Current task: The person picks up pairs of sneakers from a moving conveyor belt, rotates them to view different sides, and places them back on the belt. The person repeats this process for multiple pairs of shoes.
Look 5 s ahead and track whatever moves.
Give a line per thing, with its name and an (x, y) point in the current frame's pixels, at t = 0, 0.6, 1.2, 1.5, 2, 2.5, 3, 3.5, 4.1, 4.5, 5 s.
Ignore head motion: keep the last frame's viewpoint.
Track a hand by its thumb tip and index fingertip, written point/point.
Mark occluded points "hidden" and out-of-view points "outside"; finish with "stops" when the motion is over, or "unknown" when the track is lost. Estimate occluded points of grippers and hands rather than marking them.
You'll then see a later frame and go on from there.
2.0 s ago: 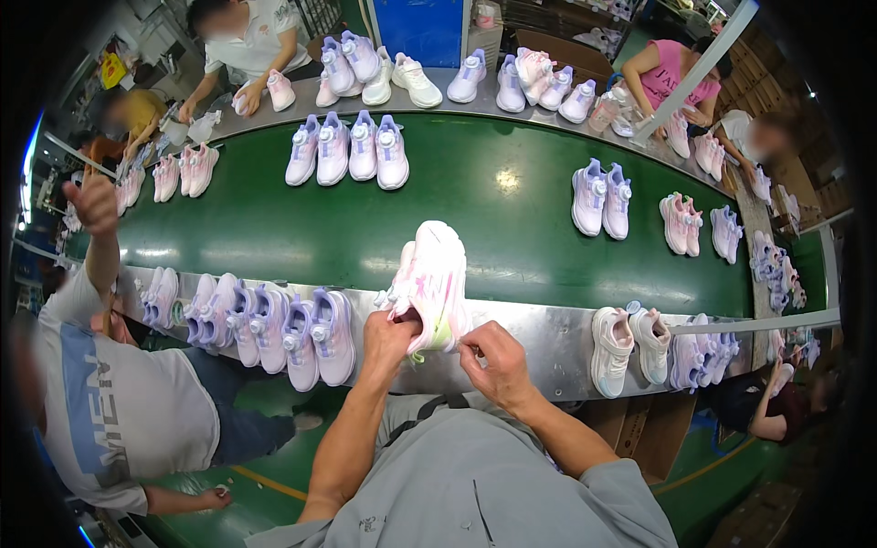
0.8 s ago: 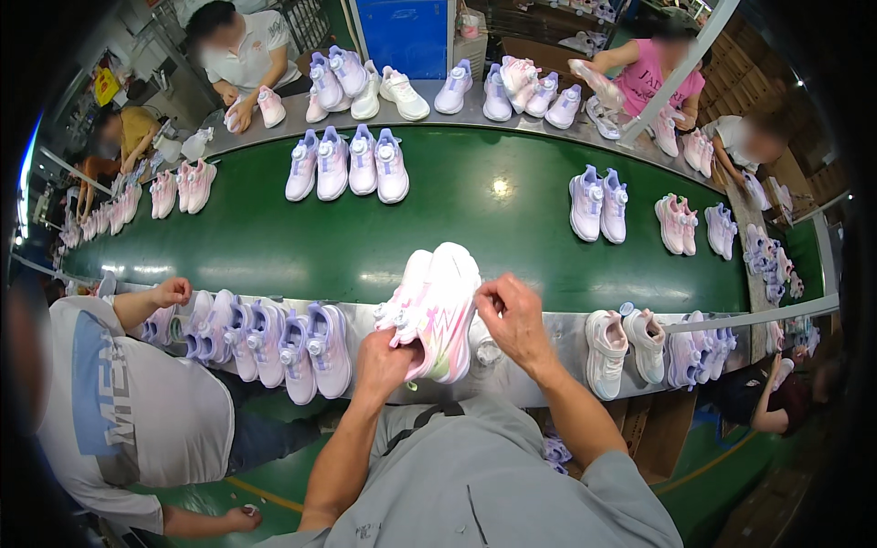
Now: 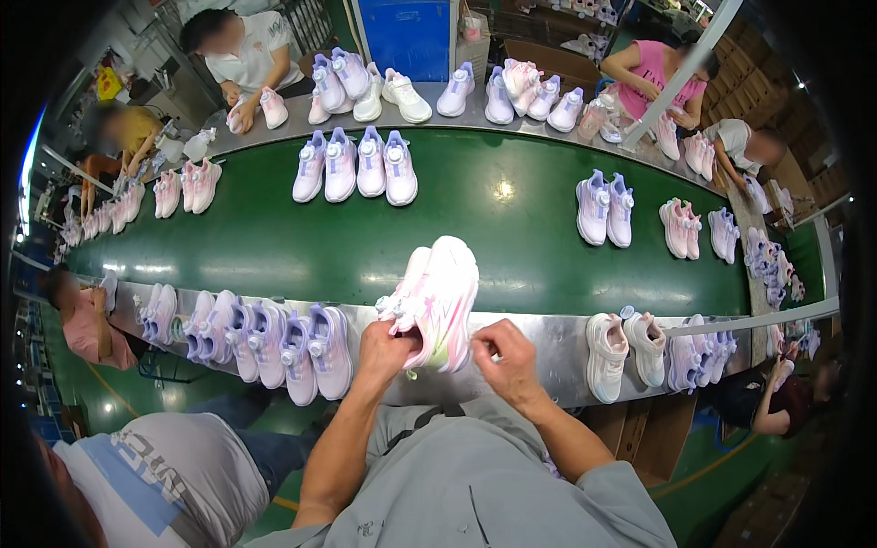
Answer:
pair of pink and white sneakers: (437, 303) (440, 338) (438, 348) (428, 347) (450, 369) (466, 363) (455, 352) (453, 343) (472, 359) (478, 304) (561, 236)
small white cleaning pad: (491, 355) (470, 301) hidden hidden hidden hidden hidden (514, 364) (533, 326) (543, 305) (538, 362)
left hand: (414, 337)/(413, 329) (392, 361)/(401, 345) (392, 364)/(394, 358) (381, 365)/(381, 359) (392, 374)/(395, 369) (396, 371)/(402, 369) (387, 354)/(400, 353) (383, 348)/(392, 341) (403, 358)/(406, 359) (428, 309)/(427, 304) (536, 225)/(537, 224)
right hand: (476, 345)/(478, 339) (479, 310)/(476, 303) (445, 324)/(442, 317) (454, 337)/(453, 330) (421, 309)/(425, 304) (473, 328)/(470, 321) (495, 359)/(494, 354) (517, 375)/(517, 367) (469, 327)/(470, 323) (549, 306)/(550, 306) (538, 362)/(539, 362)

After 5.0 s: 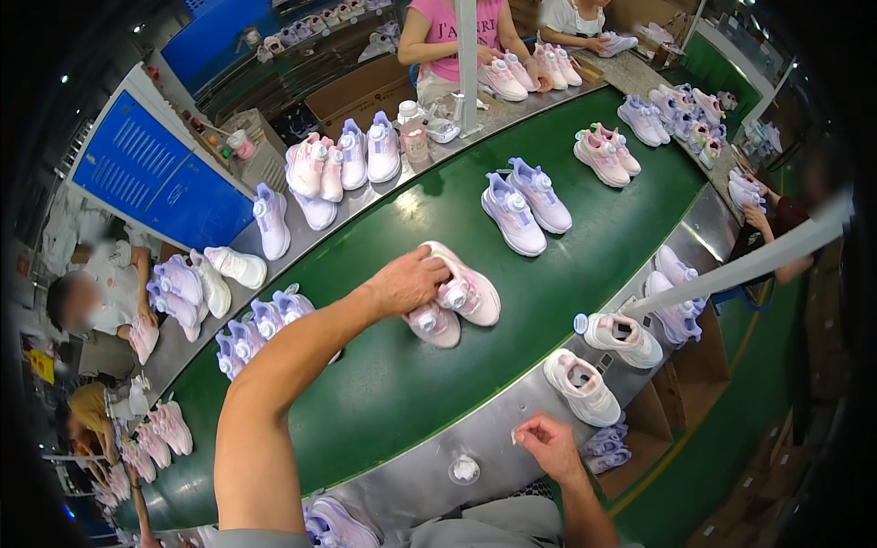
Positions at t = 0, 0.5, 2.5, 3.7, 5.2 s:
pair of pink and white sneakers: (451, 297) (445, 269) stops
pair of lavender and white sneakers: (295, 322) (295, 322) (373, 425) (354, 478) (361, 480)
small white cleaning pad: (515, 436) (497, 427) (462, 486) hidden (405, 538)
left hand: (423, 297)/(424, 293) (355, 280)/(343, 269) (365, 457)/(364, 445) (359, 521)/(359, 511) (360, 519)/(357, 505)
right hand: (515, 436)/(517, 434) (497, 429)/(500, 426) (459, 492)/(457, 488) (389, 531)/(384, 530) (385, 534)/(382, 533)

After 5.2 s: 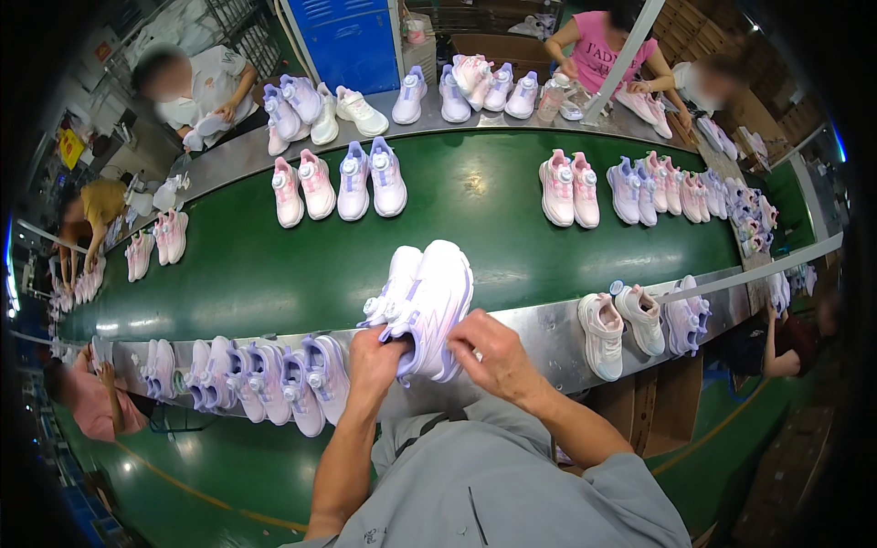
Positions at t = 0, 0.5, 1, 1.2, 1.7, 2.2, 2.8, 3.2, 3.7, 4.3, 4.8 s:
pair of lavender and white sneakers: (425, 307) (421, 291) (419, 297) (425, 306) (408, 311) (401, 348) (399, 345) (415, 355) (422, 359) (403, 345) (385, 332)
small white cleaning pad: (473, 352) (440, 348) (476, 349) (481, 336) (490, 260) (406, 320) hidden hidden hidden hidden (467, 360)
left hand: (407, 342)/(407, 330) (408, 319)/(400, 314) (406, 328)/(405, 317) (406, 342)/(411, 327) (370, 344)/(377, 328) (358, 377)/(364, 365) (357, 378)/(358, 373) (366, 382)/(368, 376) (362, 390)/(362, 384) (340, 365)/(351, 358) (334, 356)/(339, 346)
right hand: (454, 345)/(456, 340) (452, 354)/(450, 350) (454, 339)/(456, 334) (457, 324)/(460, 320) (493, 259)/(495, 258) (418, 322)/(412, 315) (418, 332)/(412, 325) (406, 320)/(405, 312) (423, 319)/(421, 313) (463, 351)/(460, 344) (472, 365)/(471, 358)

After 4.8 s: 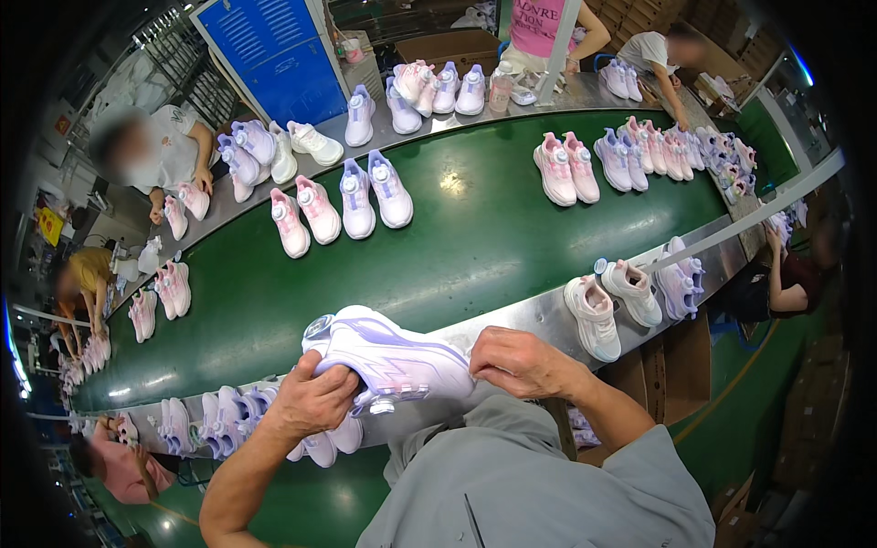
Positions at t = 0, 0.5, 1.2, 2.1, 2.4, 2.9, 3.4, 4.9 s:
pair of lavender and white sneakers: (392, 360) (391, 370) (389, 374) (516, 162) (521, 157) stops
pair of lavender and white sneakers: (375, 193) (375, 193) (375, 193) (375, 193) (389, 214) (411, 234) (429, 241) (418, 302)
small white cleaning pad: (473, 373) (447, 360) hidden (527, 319) (520, 314) (502, 322) (499, 342) (435, 319)
left hand: (348, 390)/(352, 380) (347, 397)/(353, 387) (355, 399)/(360, 389) (498, 170)/(497, 167) (412, 147)/(414, 148) (410, 197)/(403, 197) (398, 230)/(394, 227) (398, 343)/(400, 328)
right hand: (479, 376)/(477, 370) (457, 362)/(450, 355) (378, 337)/(378, 330) (526, 318)/(528, 316) (518, 313)/(520, 312) (500, 321)/(502, 320) (500, 346)/(503, 343) (439, 322)/(441, 316)

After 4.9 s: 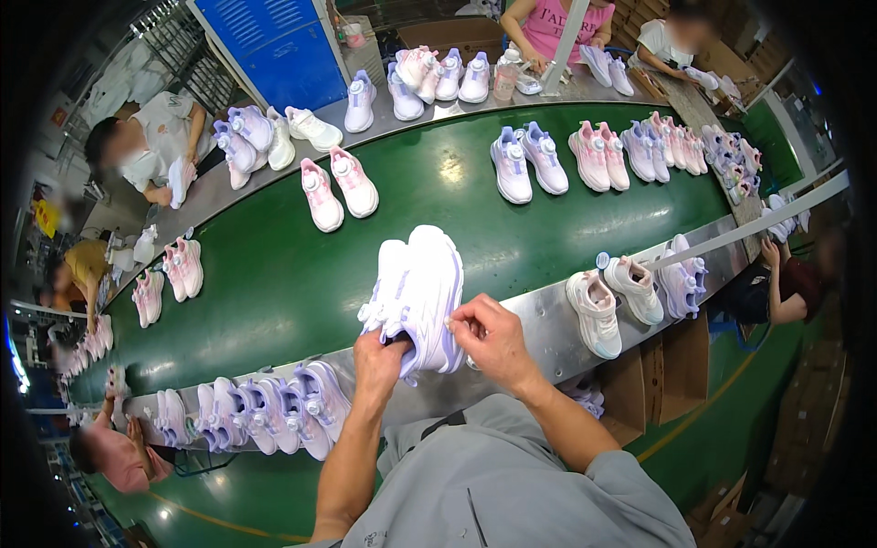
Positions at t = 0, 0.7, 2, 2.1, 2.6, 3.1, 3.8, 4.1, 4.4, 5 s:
pair of lavender and white sneakers: (418, 297) (414, 311) (414, 313) (410, 305) (406, 298) (414, 313) (384, 326) (407, 345) (403, 349) (410, 357)
small white cleaning pad: (449, 322) (473, 344) hidden hidden (446, 355) (448, 317) (467, 298) (401, 339) hidden hidden
left hand: (405, 344)/(407, 328) (398, 363)/(404, 346) (402, 357)/(402, 344) (400, 348)/(398, 338) (400, 336)/(400, 331) (401, 365)/(405, 351) (344, 373)/(342, 355) (361, 391)/(354, 393) (351, 396)/(351, 392) (359, 406)/(352, 406)
right hand: (453, 326)/(455, 319) (453, 338)/(455, 333) (448, 352)/(448, 347) (448, 366)/(446, 361) (450, 357)/(452, 355) (448, 316)/(451, 311) (466, 296)/(468, 294) (409, 341)/(405, 334) (419, 355)/(416, 350) (413, 363)/(408, 355)

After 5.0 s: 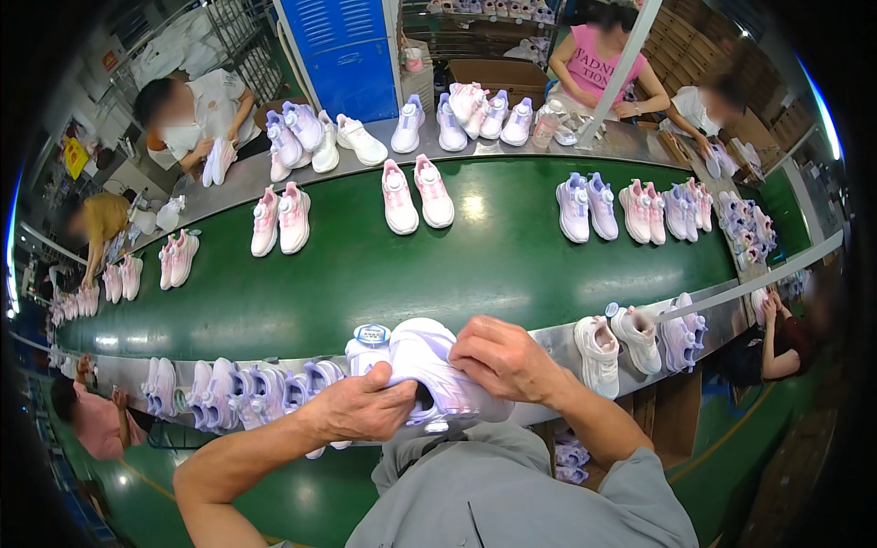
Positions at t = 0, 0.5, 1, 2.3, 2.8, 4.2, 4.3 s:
pair of lavender and white sneakers: (432, 371) (451, 391) (448, 371) (467, 368) (479, 380) (569, 195) (569, 195)
left hand: (393, 401)/(388, 399) (396, 413)/(395, 408) (389, 389)/(385, 390) (404, 389)/(406, 386) (415, 395)/(420, 392) (521, 184)/(536, 182) (508, 175)/(522, 173)
right hand: (459, 364)/(458, 355) (432, 342)/(433, 338) (485, 369)/(484, 364) (490, 368)/(491, 363) (451, 332)/(449, 327) (527, 381)/(528, 381) (526, 381)/(527, 381)

